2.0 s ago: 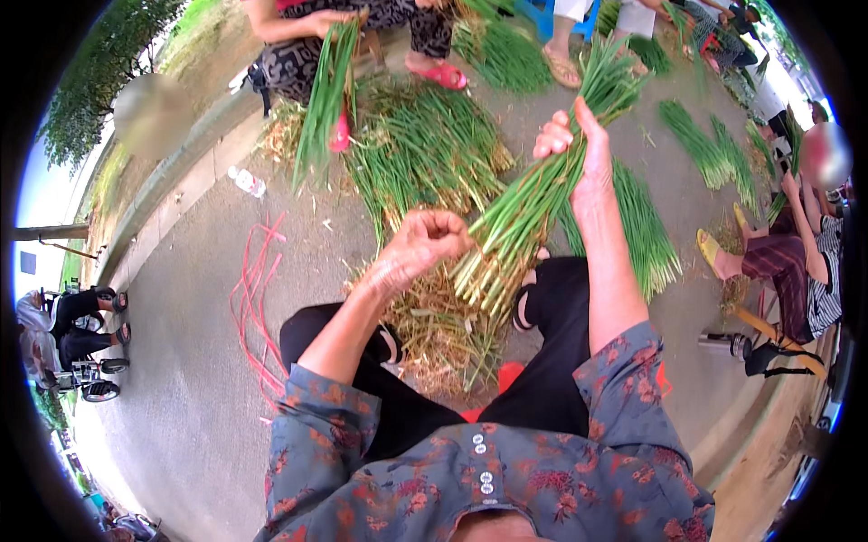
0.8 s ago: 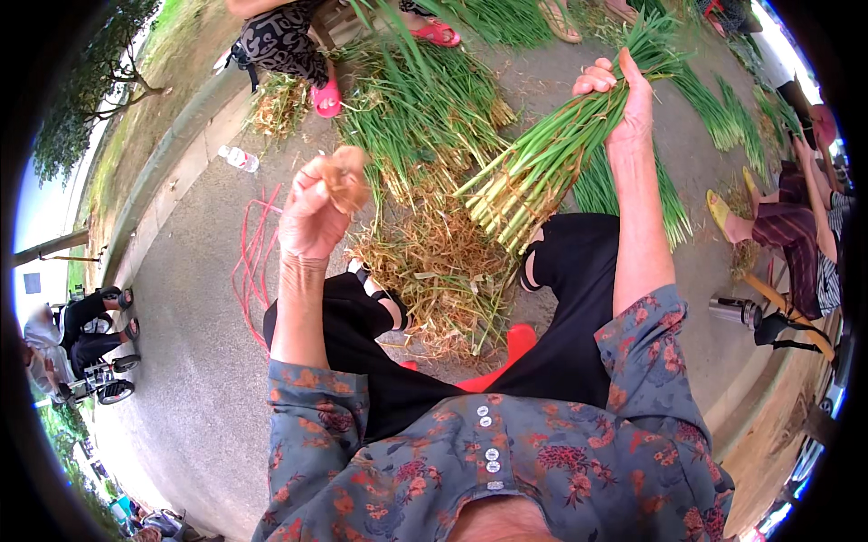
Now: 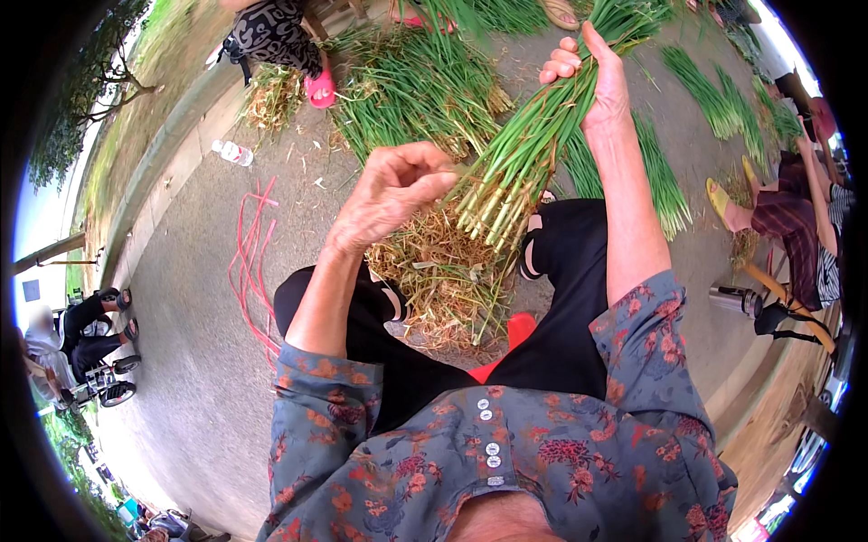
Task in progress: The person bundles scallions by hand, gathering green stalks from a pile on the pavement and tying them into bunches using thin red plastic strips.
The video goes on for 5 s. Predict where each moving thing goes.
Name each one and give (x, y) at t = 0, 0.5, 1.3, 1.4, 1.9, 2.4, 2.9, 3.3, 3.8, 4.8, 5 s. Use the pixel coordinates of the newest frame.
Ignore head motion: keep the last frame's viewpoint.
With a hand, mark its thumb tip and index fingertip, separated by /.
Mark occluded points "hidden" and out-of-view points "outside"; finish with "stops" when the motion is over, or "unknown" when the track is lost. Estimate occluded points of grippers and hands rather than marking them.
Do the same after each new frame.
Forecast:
bunch of green scallions: (551, 112) (557, 112) (556, 113) (557, 111) (557, 107) (561, 98) (553, 92) (530, 100) (548, 94) (561, 86) (551, 86)
left hand: (452, 182)/(445, 182) (333, 178)/(343, 173) (456, 195)/(468, 181) (453, 195)/(460, 182) (407, 211)/(407, 205) (394, 175)/(384, 175) (476, 205)/(462, 168) (507, 203)/(500, 164) (476, 216)/(472, 229) (465, 264)/(452, 260) (482, 200)/(475, 164)
right hand: (587, 24)/(574, 45) (603, 31)/(589, 48) (592, 30)/(580, 46) (593, 30)/(581, 47) (605, 36)/(590, 51) (631, 51)/(612, 59) (624, 55)/(605, 60) (601, 52)/(583, 59) (629, 61)/(608, 64) (647, 72)/(625, 72) (637, 70)/(616, 69)

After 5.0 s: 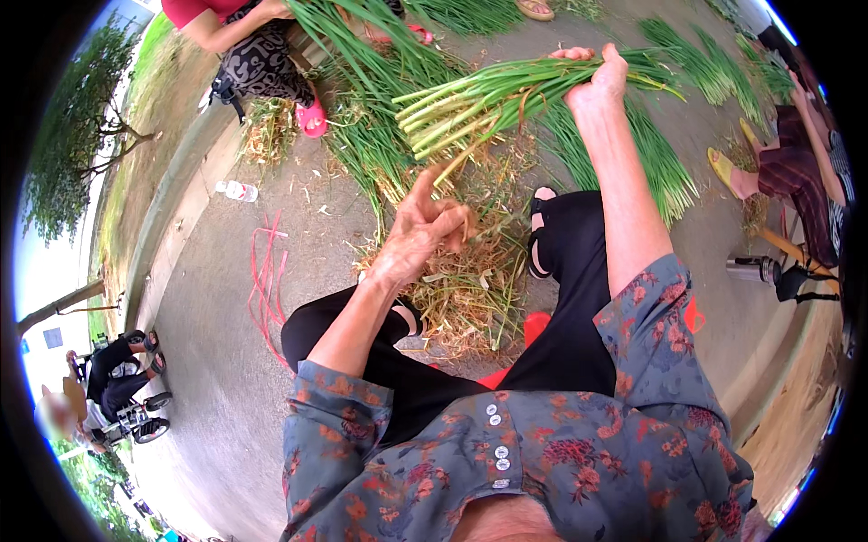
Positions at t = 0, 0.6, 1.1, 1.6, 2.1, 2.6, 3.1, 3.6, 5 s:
bunch of green scallions: (526, 83) (518, 94) (526, 86) (552, 82) (557, 75) (536, 81) (492, 95) (512, 89) (480, 119)
left hand: (470, 209)/(461, 174) (464, 199)/(474, 213) (456, 244)/(462, 258) (430, 265)/(434, 274) (455, 273)/(451, 270) (460, 269)/(463, 247) (474, 165)/(477, 145) (453, 175)/(464, 206) (323, 148)/(346, 148)
right hand: (610, 50)/(587, 53) (593, 44)/(573, 51) (611, 47)/(590, 52) (643, 60)/(620, 59) (646, 62)/(624, 59) (625, 53)/(601, 53) (579, 39)/(553, 48) (553, 19)/(539, 42) (443, 56)/(458, 79)

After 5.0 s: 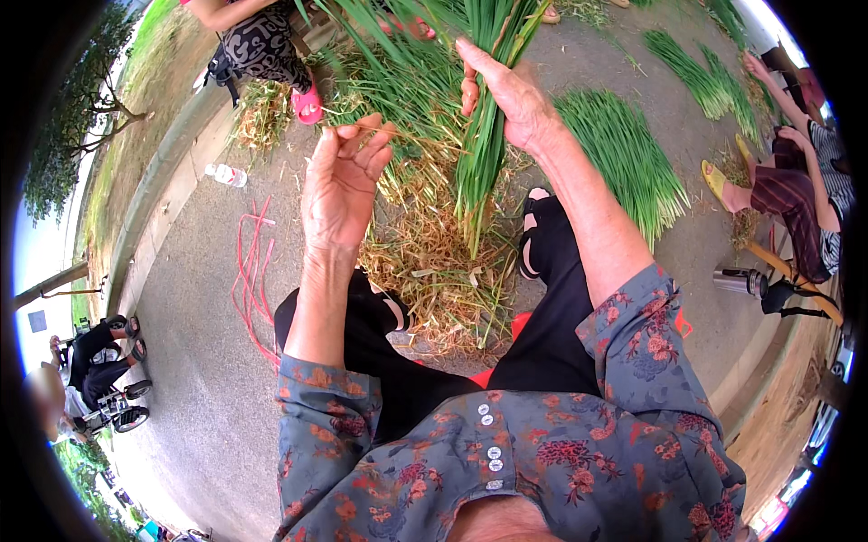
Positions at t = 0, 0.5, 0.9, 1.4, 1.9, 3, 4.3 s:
bunch of green scallions: (488, 115) (492, 117) (490, 120) (516, 115) (517, 114) (508, 110) (535, 100)
left hand: (324, 132)/(349, 135) (302, 137)/(316, 149) (281, 143)/(293, 150) (250, 157)/(257, 180) (441, 184)/(432, 173) (454, 154)/(451, 149) (412, 159)/(413, 164)
right hand: (457, 48)/(469, 73) (462, 46)/(472, 71) (459, 51)/(469, 77) (485, 44)/(494, 72) (515, 27)/(515, 57) (508, 26)/(503, 58) (536, 21)/(532, 53)

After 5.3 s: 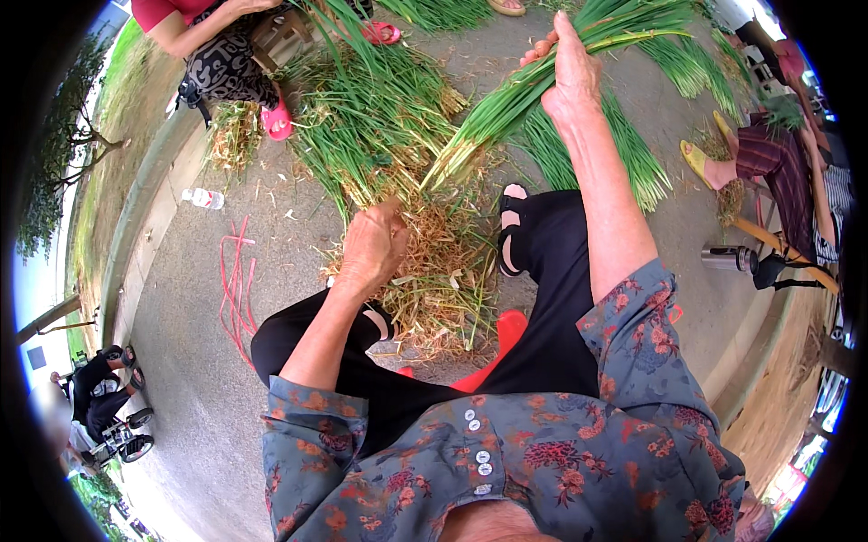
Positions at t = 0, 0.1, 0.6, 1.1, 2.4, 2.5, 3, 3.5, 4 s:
bunch of green scallions: (522, 92) (520, 92) (500, 95) (499, 98) (499, 119) (499, 120) (479, 123) (472, 122) (463, 123)
left hand: (406, 229)/(401, 224) (403, 216)/(399, 209) (425, 185)/(422, 180) (421, 185)/(421, 195) (354, 173)/(351, 173) (350, 177)/(348, 171) (441, 190)/(438, 185) (418, 182)/(413, 185) (409, 172)/(412, 177)
right hand: (558, 16)/(551, 37) (556, 17)/(549, 38) (529, 15)/(525, 37) (527, 13)/(521, 39) (502, 16)/(505, 45) (499, 16)/(502, 45) (472, 25)/(475, 53) (457, 32)/(463, 61) (440, 42)/(446, 65)

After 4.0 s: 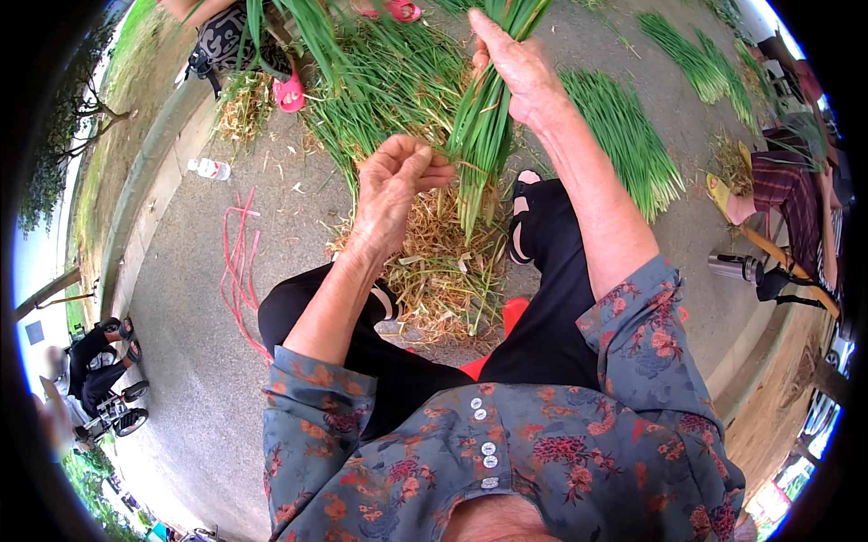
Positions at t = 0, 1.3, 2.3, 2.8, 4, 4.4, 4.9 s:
bunch of green scallions: (488, 103) (521, 101) (497, 90) (489, 101) (507, 95) (500, 96) (497, 97)
left hand: (429, 149)/(431, 154) (350, 149)/(354, 161) (451, 179)/(451, 187) (370, 153)/(369, 170) (457, 170)/(447, 157) (445, 162)/(439, 159) (427, 150)/(422, 147)
right hand: (471, 18)/(474, 43) (503, 14)/(507, 40) (476, 16)/(486, 42) (459, 29)/(476, 48) (498, 11)/(503, 32) stops

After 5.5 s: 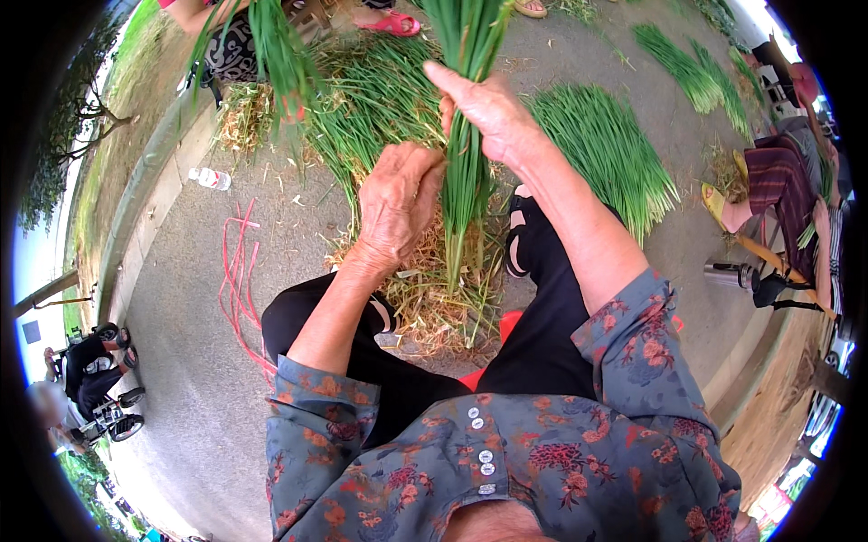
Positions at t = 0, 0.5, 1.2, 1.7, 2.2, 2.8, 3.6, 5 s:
bunch of green scallions: (467, 135) (464, 141) (529, 122) (504, 117) (496, 118) (469, 133) (484, 123) (469, 99)
left hand: (432, 172)/(434, 162) (367, 140)/(362, 135) (412, 189)/(393, 191) (455, 179)/(444, 161) (430, 174)/(425, 166) (449, 163)/(449, 134) (303, 154)/(325, 140) (453, 167)/(462, 145)
right hand: (427, 70)/(443, 88) (425, 75)/(442, 90) (527, 25)/(526, 48) (491, 29)/(492, 53) (478, 36)/(483, 58) (439, 61)/(445, 77) (463, 45)/(467, 65) (491, 31)/(448, 44)

